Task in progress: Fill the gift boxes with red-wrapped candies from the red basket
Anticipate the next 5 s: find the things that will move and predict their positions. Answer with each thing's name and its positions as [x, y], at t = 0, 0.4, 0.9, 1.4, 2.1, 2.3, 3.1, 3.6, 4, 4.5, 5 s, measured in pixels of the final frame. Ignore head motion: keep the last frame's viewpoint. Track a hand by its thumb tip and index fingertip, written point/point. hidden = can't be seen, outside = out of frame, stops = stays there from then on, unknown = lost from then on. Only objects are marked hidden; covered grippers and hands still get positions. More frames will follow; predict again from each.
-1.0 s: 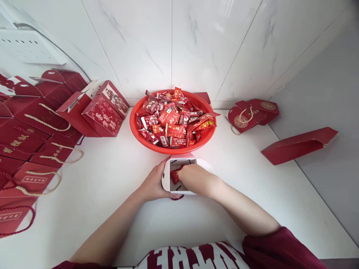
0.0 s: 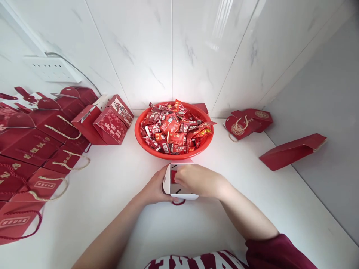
red gift box with red cord handle: [181, 182] [181, 183] [180, 183] [181, 182] [180, 183] [180, 183] [181, 182] [187, 188] stops
red candy with white lettering: hidden hidden hidden hidden hidden hidden hidden hidden hidden [140, 120] [173, 146]
left hand: [180, 203]/[177, 165] [179, 204]/[176, 166] [178, 204]/[176, 166] [178, 205]/[176, 166] [178, 205]/[176, 165] [177, 206]/[175, 166] [176, 204]/[174, 166] [159, 191]/[164, 169] [146, 128]/[140, 130] [145, 119]/[141, 121] [179, 141]/[178, 143]

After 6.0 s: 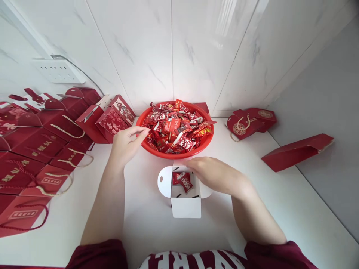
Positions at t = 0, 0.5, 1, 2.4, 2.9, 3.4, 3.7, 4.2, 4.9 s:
right hand: [194, 172]/[186, 176] [207, 165]/[199, 165] [207, 164]/[201, 163] [205, 163]/[199, 161] [207, 161]/[202, 160] [209, 161]/[202, 158] [207, 158]/[203, 159] [203, 151]/[199, 152] [204, 151]/[201, 153]

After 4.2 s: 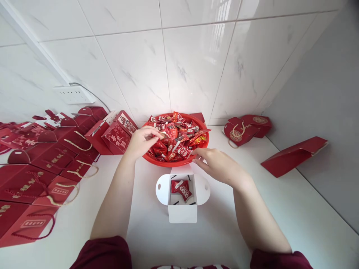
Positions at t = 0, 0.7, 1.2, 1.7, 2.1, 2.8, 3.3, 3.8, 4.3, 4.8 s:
red gift box with red cord handle: [182, 194] [182, 194] [182, 194] [182, 194] [182, 194] [185, 213] [183, 204] [183, 203] [177, 197] [179, 199]
small red wrapped candy: hidden hidden [154, 139] [165, 158] [178, 187] [178, 187] hidden hidden hidden hidden
left hand: [158, 138]/[161, 138] [158, 141]/[156, 143] [159, 144]/[154, 140] [175, 163]/[172, 160] [157, 181]/[161, 179] [162, 225]/[178, 195] [174, 212]/[179, 192] [169, 204]/[181, 192] [172, 198]/[173, 178] [182, 208]/[186, 181]
right hand: [197, 159]/[194, 159] [198, 158]/[196, 161] [199, 158]/[197, 160] [204, 159]/[201, 160] [214, 177]/[207, 177] [202, 213]/[200, 172] [195, 205]/[188, 187] [194, 210]/[185, 195] [191, 210]/[184, 200] [190, 214]/[183, 199]

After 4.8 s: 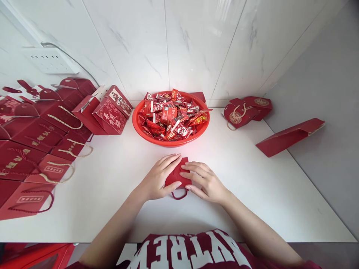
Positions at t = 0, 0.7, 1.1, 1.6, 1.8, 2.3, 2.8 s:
red gift box with red cord handle: [177, 174] [176, 164] [171, 169] [157, 176] [150, 173] [104, 182] [83, 191]
left hand: [180, 183]/[184, 158] [171, 165]/[174, 151] [160, 170]/[172, 157] [165, 184]/[162, 163] [157, 182]/[153, 161] [108, 191]/[105, 172] [83, 194]/[71, 180]
right hand: [187, 187]/[181, 175] [184, 200]/[176, 187] [187, 195]/[180, 192] [178, 212]/[166, 206] [179, 206]/[170, 203] [184, 195]/[175, 194] [184, 195]/[175, 192]

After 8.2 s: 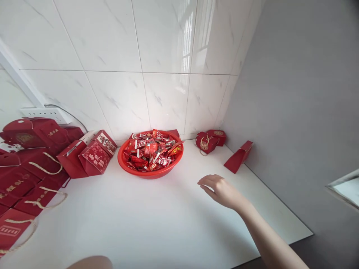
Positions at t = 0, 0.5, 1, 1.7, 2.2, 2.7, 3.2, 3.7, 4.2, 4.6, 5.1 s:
red gift box with gold cord handle: [205, 142] [205, 142] [204, 142] [167, 189] [160, 192] [153, 192] [163, 192] [163, 196] [166, 199] [162, 191] [161, 192]
right hand: [203, 186]/[198, 186] [220, 163]/[217, 162] [203, 144]/[213, 136] [195, 188]/[190, 178] unknown

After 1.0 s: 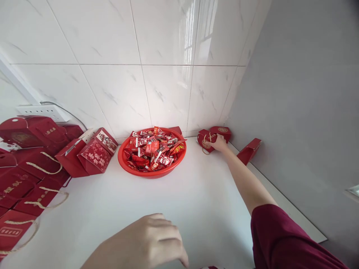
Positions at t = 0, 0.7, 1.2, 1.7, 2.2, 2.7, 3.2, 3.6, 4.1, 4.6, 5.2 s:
red gift box with gold cord handle: [207, 140] [169, 195] [161, 196] [154, 196] [165, 196] [164, 200] [167, 204] [164, 193] [163, 194] [161, 193] [161, 191]
left hand: outside [160, 187]/[162, 188] [155, 194]/[152, 193] [146, 194]/[146, 200] [153, 199]/[144, 208] [163, 209]/[162, 190] [171, 236]/[160, 184] [168, 217]/[156, 180] [164, 218]/[157, 180] stops
right hand: [206, 142]/[217, 133] [199, 190]/[193, 179] unknown

